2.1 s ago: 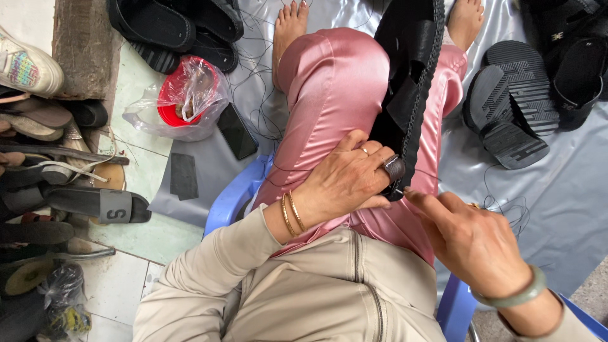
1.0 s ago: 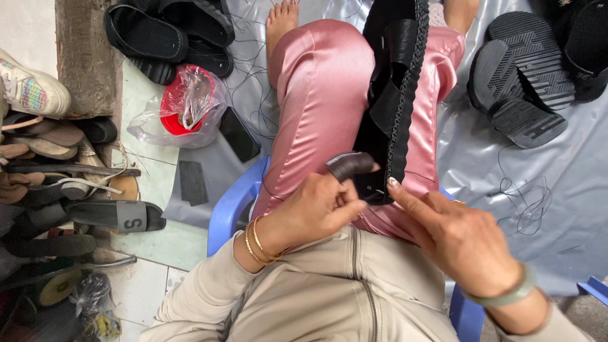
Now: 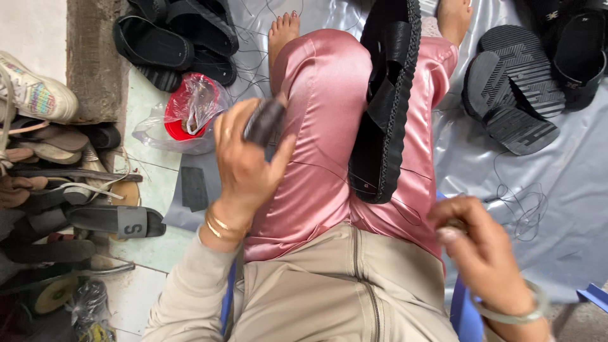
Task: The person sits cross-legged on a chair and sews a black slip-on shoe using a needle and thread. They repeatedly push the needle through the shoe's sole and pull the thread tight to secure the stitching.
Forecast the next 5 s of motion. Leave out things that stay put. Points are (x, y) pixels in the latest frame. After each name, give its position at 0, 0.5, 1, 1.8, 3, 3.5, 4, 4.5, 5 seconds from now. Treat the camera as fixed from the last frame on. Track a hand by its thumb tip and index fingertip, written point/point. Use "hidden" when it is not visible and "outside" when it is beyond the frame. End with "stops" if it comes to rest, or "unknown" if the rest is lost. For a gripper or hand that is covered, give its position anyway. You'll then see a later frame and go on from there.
wooden-handled needle awl: (454, 226) (406, 248) (419, 242) (438, 232) (430, 205) (413, 197) (412, 197) (488, 224) (488, 240)
black sewing thread: (333, 171) (378, 204) (334, 173) (326, 161) (287, 160) (280, 163) (374, 183) (422, 194) (329, 170)
left hand: (293, 134)/(266, 112) (381, 256)/(391, 242) (294, 163)/(292, 135) (241, 83)/(251, 111) (379, 202)/(372, 159) (369, 197)/(340, 185) (366, 193)/(354, 193) (379, 188)/(375, 173) (279, 126)/(263, 145)
right hand: (445, 228)/(434, 222) (398, 246)/(370, 227) (551, 178)/(553, 166) (456, 190)/(458, 222) (438, 222)/(402, 183) (401, 203)/(410, 187) (396, 200)/(396, 173) (475, 234)/(451, 187) (467, 234)/(467, 249)

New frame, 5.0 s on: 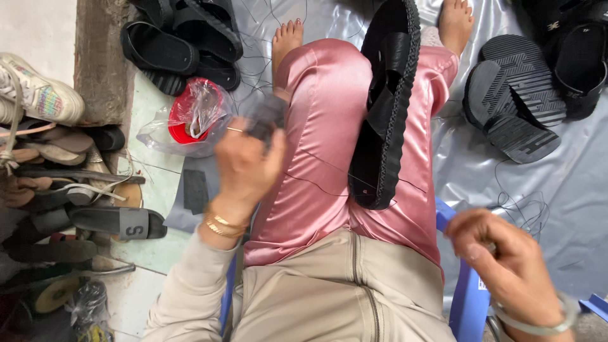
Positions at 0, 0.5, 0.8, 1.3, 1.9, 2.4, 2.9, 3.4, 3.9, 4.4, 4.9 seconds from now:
wooden-handled needle awl: (485, 249) (434, 213) (422, 212) (414, 252) (435, 237) (454, 225) (461, 181) (425, 200) (413, 196) (412, 210) (401, 201)
black sewing thread: (328, 176) (405, 181) (401, 182) (336, 143) (412, 186) (322, 153) (408, 178) (404, 170) (410, 173) (378, 194) (372, 193)
left hand: (280, 133)/(264, 151) (391, 189)/(365, 173) (390, 182)/(362, 177) (392, 230)/(403, 218) (343, 182)/(366, 180) (220, 58)/(241, 73) (335, 177)/(339, 174) (356, 186)/(334, 168) (376, 200)/(372, 160) (366, 245)/(346, 235) (359, 206)/(356, 194)
right hand: (464, 242)/(464, 257) (426, 185)/(426, 198) (430, 184)/(427, 196) (412, 228)/(390, 224) (480, 184)/(474, 166) (466, 189)/(468, 215) (445, 196)/(435, 173) (425, 211)/(403, 178) (414, 206)/(402, 185) (401, 212)/(413, 215) (390, 210)/(385, 182)

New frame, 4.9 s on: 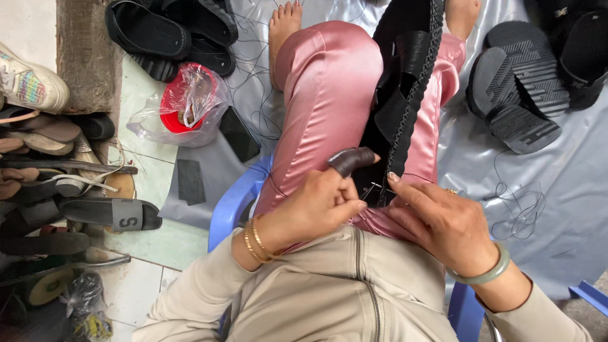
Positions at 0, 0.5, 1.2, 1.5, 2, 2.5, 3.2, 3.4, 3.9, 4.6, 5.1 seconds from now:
black cross-strap sandal: (403, 95) (401, 98) (399, 99) (397, 95) (397, 95) (397, 95) (397, 95) (397, 95) (398, 96) (404, 121) (408, 115)
wooden-handled needle awl: (409, 201) (547, 249) (423, 229) (424, 264) (507, 229) (569, 202) (457, 220) (502, 204) (432, 143) (434, 185) (428, 219)
black sewing thread: (378, 193) (426, 201) (320, 157) (326, 161) (414, 193) (413, 188) (327, 131) (333, 158) (274, 163) (297, 190) (283, 186)
left hand: (364, 206)/(361, 193) (380, 197)/(376, 180) (354, 192)/(381, 173) (393, 231)/(401, 199) (324, 211)/(292, 205) (302, 148)/(313, 180) outside/(239, 1) (293, 59)/(326, 60) (96, 100)/(102, 105) (209, 167)/(192, 159) (387, 226)/(366, 187)
right hand: (396, 210)/(392, 181) (516, 253)/(503, 206) (395, 229)/(399, 222) (419, 239)/(400, 226) (475, 195)/(455, 197) (557, 181)/(574, 148) (463, 197)/(466, 219) (514, 192)/(496, 208) (399, 144)/(428, 91) (402, 185)/(436, 127) (430, 233)/(409, 200)

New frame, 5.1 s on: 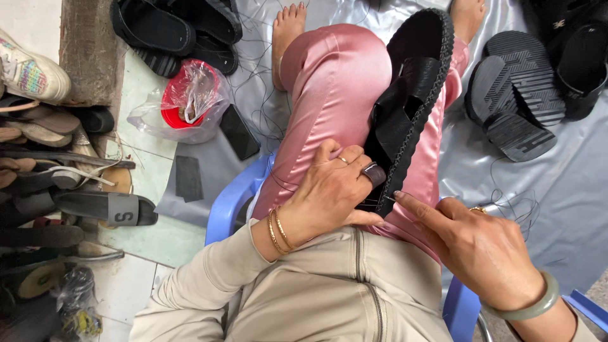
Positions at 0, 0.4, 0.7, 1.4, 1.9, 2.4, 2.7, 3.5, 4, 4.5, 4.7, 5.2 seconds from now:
wooden-handled needle awl: (423, 217) (421, 216) (413, 209) (409, 211) (411, 214) (495, 270) (448, 240) (433, 242) (452, 217) (416, 216) (448, 216) (426, 213)
black sewing thread: (280, 179) (278, 178) (277, 178) (286, 189) (378, 201) (423, 224) (335, 177) (320, 158) (351, 170) (322, 135) (334, 153) (295, 166)
left hand: (383, 222)/(364, 182) (380, 219)/(364, 179) (371, 220)/(372, 176) (366, 240)/(366, 233) (367, 227)/(384, 177) (369, 198)/(396, 183) (304, 151)/(278, 136) (382, 224)/(394, 202) (338, 157)/(337, 162) outside/(272, 14) (306, 38)/(300, 10) (198, 114)/(191, 116)
right hand: (425, 230)/(406, 196) (422, 232)/(403, 197) (421, 229)/(402, 197) (396, 214)/(402, 194) (406, 226)/(395, 185) (476, 283)/(462, 244) (419, 244)/(432, 238) (422, 240)/(404, 210) (443, 211)/(435, 189) (397, 204)/(417, 221) (417, 208)/(428, 222) (430, 228)/(407, 194)

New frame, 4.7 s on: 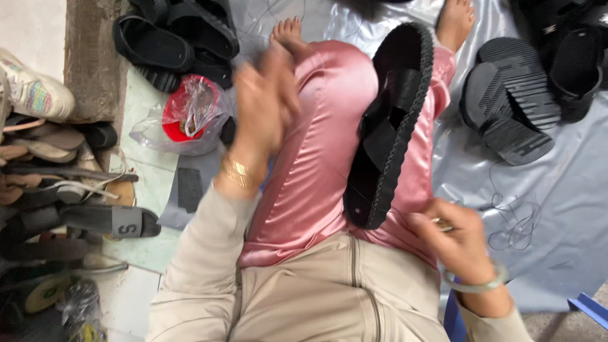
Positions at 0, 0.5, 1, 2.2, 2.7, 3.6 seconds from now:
wooden-handled needle awl: (441, 224) (420, 221) (417, 219) (409, 214) (414, 215) (467, 271)
black sewing thread: (328, 166) (291, 178) (276, 183) (278, 193) (377, 208) (414, 224)
left hand: (296, 59)/(290, 32) (197, 132)/(190, 134) (369, 228)/(350, 197) (362, 238)/(366, 236) (369, 227)/(384, 180) (341, 191)/(335, 202)
right hand: (411, 217)/(422, 231) (425, 236)/(401, 203) (426, 231)/(399, 203) (400, 223)/(408, 208) (409, 228)/(397, 190) (454, 271)/(435, 263)

